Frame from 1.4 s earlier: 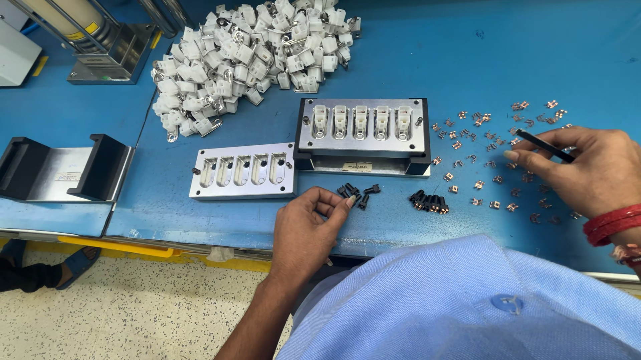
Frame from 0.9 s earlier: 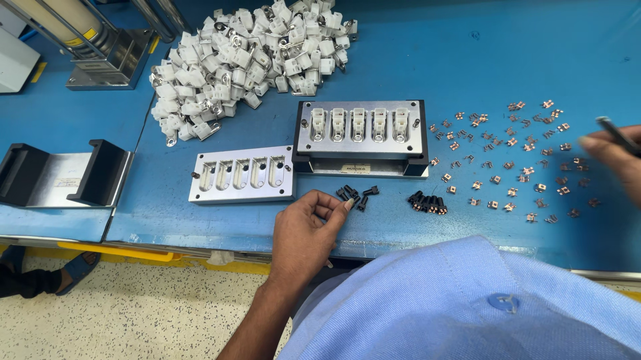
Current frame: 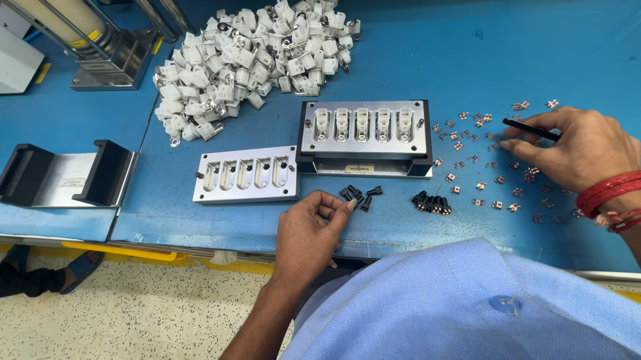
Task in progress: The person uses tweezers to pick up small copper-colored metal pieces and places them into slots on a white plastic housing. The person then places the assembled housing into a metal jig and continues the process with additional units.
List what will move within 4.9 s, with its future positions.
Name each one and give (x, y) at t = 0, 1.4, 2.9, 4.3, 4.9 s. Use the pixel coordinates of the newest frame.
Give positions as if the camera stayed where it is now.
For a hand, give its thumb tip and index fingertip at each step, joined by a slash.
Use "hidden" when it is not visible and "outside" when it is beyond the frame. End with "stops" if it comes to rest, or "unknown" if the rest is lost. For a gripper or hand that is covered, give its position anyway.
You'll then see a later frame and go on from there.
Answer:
black tweezers: (533, 130) (535, 130) (533, 113) (494, 121) (547, 109)
left hand: (350, 208)/(344, 215) (350, 203)/(344, 212) (353, 195)/(346, 205) stops
right hand: (509, 152)/(527, 139) (503, 151)/(521, 142) (511, 133)/(518, 124) (479, 145)/(486, 128) (510, 132)/(521, 120)

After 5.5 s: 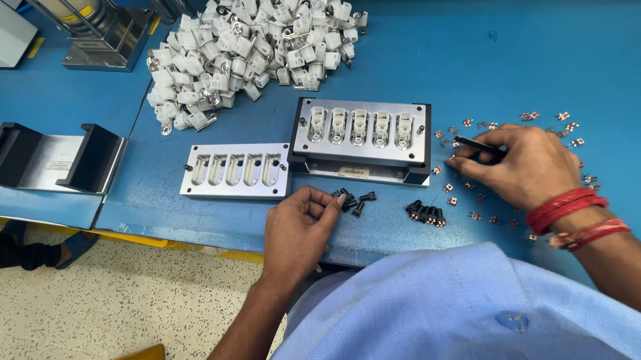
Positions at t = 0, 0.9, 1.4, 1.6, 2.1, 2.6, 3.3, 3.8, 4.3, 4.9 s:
black tweezers: (481, 147) (614, 173) (634, 151) (629, 196) outside (489, 230) (478, 260) (512, 259) (545, 258) outside
five-slot metal jig plate: (360, 130) (360, 130) (360, 130) (360, 130) (360, 130) (360, 130) (278, 76) (10, 169) (53, 147) (53, 147)
left hand: (342, 200)/(335, 210) (355, 215)/(336, 200) (356, 219)/(336, 206) (356, 218)/(336, 206) (358, 225)/(337, 208) (349, 222)/(334, 210) (242, 96)/(268, 97) outside/(3, 169) outside (238, 212)/(204, 128)
right hand: (464, 163)/(481, 149) (576, 187)/(580, 179) (578, 181)/(583, 176) (572, 208)/(585, 208) (590, 233)/(599, 229) (460, 250)/(474, 236) (446, 259)/(459, 245) (514, 246)/(516, 252) (518, 253)/(528, 263) (598, 229)/(618, 238)

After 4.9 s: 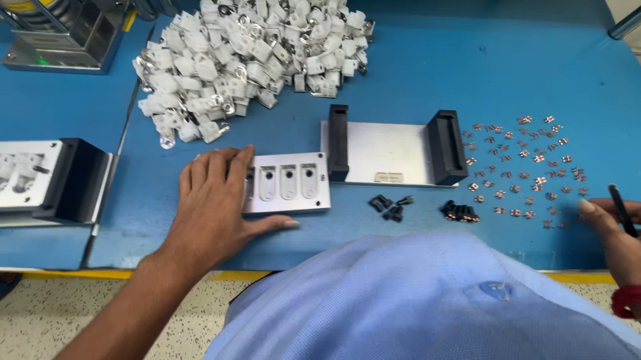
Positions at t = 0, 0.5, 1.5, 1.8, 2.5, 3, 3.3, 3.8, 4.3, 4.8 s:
black tweezers: (621, 210) (608, 216) (570, 233) (506, 239) (498, 207) (506, 203) (493, 206) (500, 239) (478, 217) (492, 232)
five-slot metal jig plate: (270, 183) (288, 180) (397, 134) (390, 128) stops
pile of white plastic housings: (242, 62) (242, 62) (242, 62) (242, 62) (242, 58) (242, 55) (232, 50) (238, 86) (223, 66) (232, 93)
small black plunger with copper contact: hidden hidden hidden hidden hidden hidden hidden (463, 226) (448, 214) (460, 224)
left hand: (293, 232)/(246, 147) (313, 225)/(283, 151) (417, 179)/(371, 100) (389, 143)/(350, 89) unknown
right hand: (580, 211)/(593, 216) (614, 220)/(623, 227) (534, 221)/(540, 216) (470, 247)/(483, 223) (486, 219)/(487, 200) (482, 211)/(493, 199) (469, 213)/(485, 205) (454, 242)/(466, 238) (445, 225)/(449, 213) (463, 235)/(463, 226)

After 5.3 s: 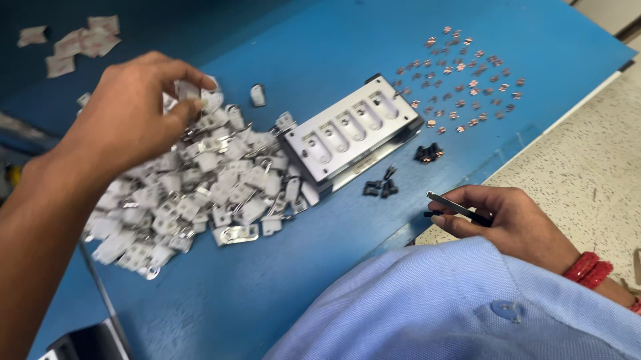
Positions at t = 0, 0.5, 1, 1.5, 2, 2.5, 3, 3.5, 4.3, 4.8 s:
black tweezers: (459, 209) (437, 230) (456, 245) (436, 236) (421, 208) (415, 182) (412, 200) (519, 172) (575, 124) (589, 99)
pile of white plastic housings: (190, 175) (184, 162) (186, 178) (201, 236) stops
white plastic housing with metal tab: hidden hidden hidden hidden hidden (346, 259) (381, 237) (367, 215) (366, 196) (310, 177)
small black plunger with copper contact: (432, 213) (408, 233) (426, 244) (406, 239) (393, 226) (401, 226) hidden hidden hidden hidden
left hand: (191, 110)/(204, 95) (294, 133)/(309, 95) (275, 158)/(273, 148) (234, 141)/(228, 128) (332, 225)/(309, 197) (389, 246)/(366, 268) (436, 240)/(403, 215) (411, 237)/(402, 212) (420, 205)/(408, 173) (348, 184)/(305, 156)
right hand: (439, 221)/(434, 213) (416, 249)/(415, 235) (434, 256)/(430, 242) (410, 250)/(414, 239) (409, 237)/(394, 222) (427, 215)/(400, 208) (421, 225)/(409, 223) (484, 211)/(473, 195) (529, 162)/(535, 148) (564, 116)/(561, 98)

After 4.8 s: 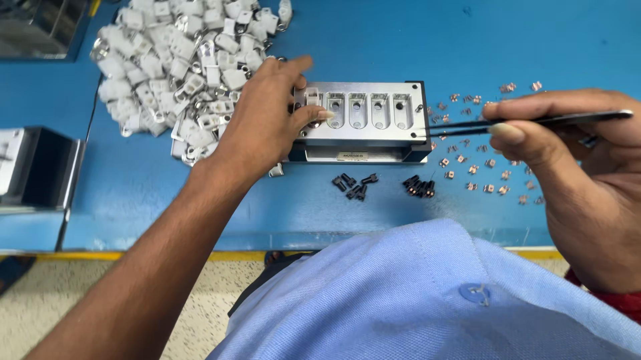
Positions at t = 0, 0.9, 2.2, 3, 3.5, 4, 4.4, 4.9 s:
black tweezers: (536, 122) (440, 172) (376, 145) (417, 156) (477, 113) (455, 178) (422, 168) (394, 131)
white plastic housing with metal tab: hidden hidden (275, 170) (345, 172) (325, 106) (316, 112) stops
white plastic housing with metal tab: hidden hidden hidden hidden hidden (251, 165) (261, 166) (343, 163)
small black plunger with copper contact: hidden hidden hidden hidden hidden hidden (387, 178) (370, 169)
left hand: (324, 112)/(308, 70) (280, 162)/(280, 153) (333, 177)/(338, 154) (369, 184)/(368, 160) (349, 113)/(334, 83) (276, 175)/(259, 141) (287, 176)/(273, 154) (367, 163)/(357, 148)
right hand: (504, 125)/(515, 110) (398, 189)/(407, 180) (339, 165)/(346, 155) (389, 169)/(389, 148) (447, 115)/(462, 99) (424, 188)/(431, 176) (395, 189)/(395, 183) (369, 146)/(370, 153)

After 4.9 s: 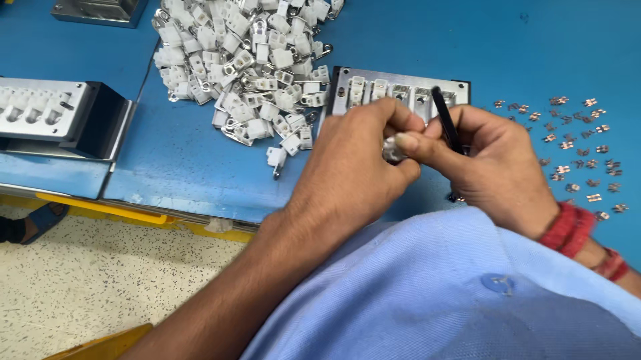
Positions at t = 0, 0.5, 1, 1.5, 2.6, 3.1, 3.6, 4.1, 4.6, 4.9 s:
black tweezers: (448, 122) (536, 130) (553, 110) (486, 101) (479, 195) (457, 147) (527, 154) (481, 152) (482, 144) (465, 98)
white plastic housing with metal tab: (395, 149) (388, 149) (388, 144) (443, 111) (401, 99) stops
white plastic housing with metal tab: (276, 160) (276, 160) (276, 160) (266, 152) (336, 157) (398, 168) (387, 163) (389, 165) (441, 161) (437, 103)
small black plunger with copper contact: (414, 161) (397, 148) (396, 144) hidden hidden hidden hidden hidden hidden hidden
small black plunger with copper contact: hidden hidden hidden hidden (459, 194) (430, 180) (394, 161) hidden hidden hidden
left hand: (418, 152)/(408, 137) (400, 169)/(404, 149) (405, 168)/(408, 140) (285, 152)/(265, 154) (359, 175)/(362, 152) (407, 183)/(412, 163) (403, 183)/(400, 167) (410, 184)/(409, 166) (403, 196)/(389, 120) (301, 158)/(275, 131)
right hand: (421, 136)/(418, 144) (496, 145)/(504, 130) (473, 122)/(479, 97) (440, 130)/(460, 98) (445, 208)/(459, 187) (423, 175)/(427, 157) (470, 174)/(482, 152) (431, 154)/(443, 131) (434, 176)/(452, 146) (427, 121)/(451, 93)

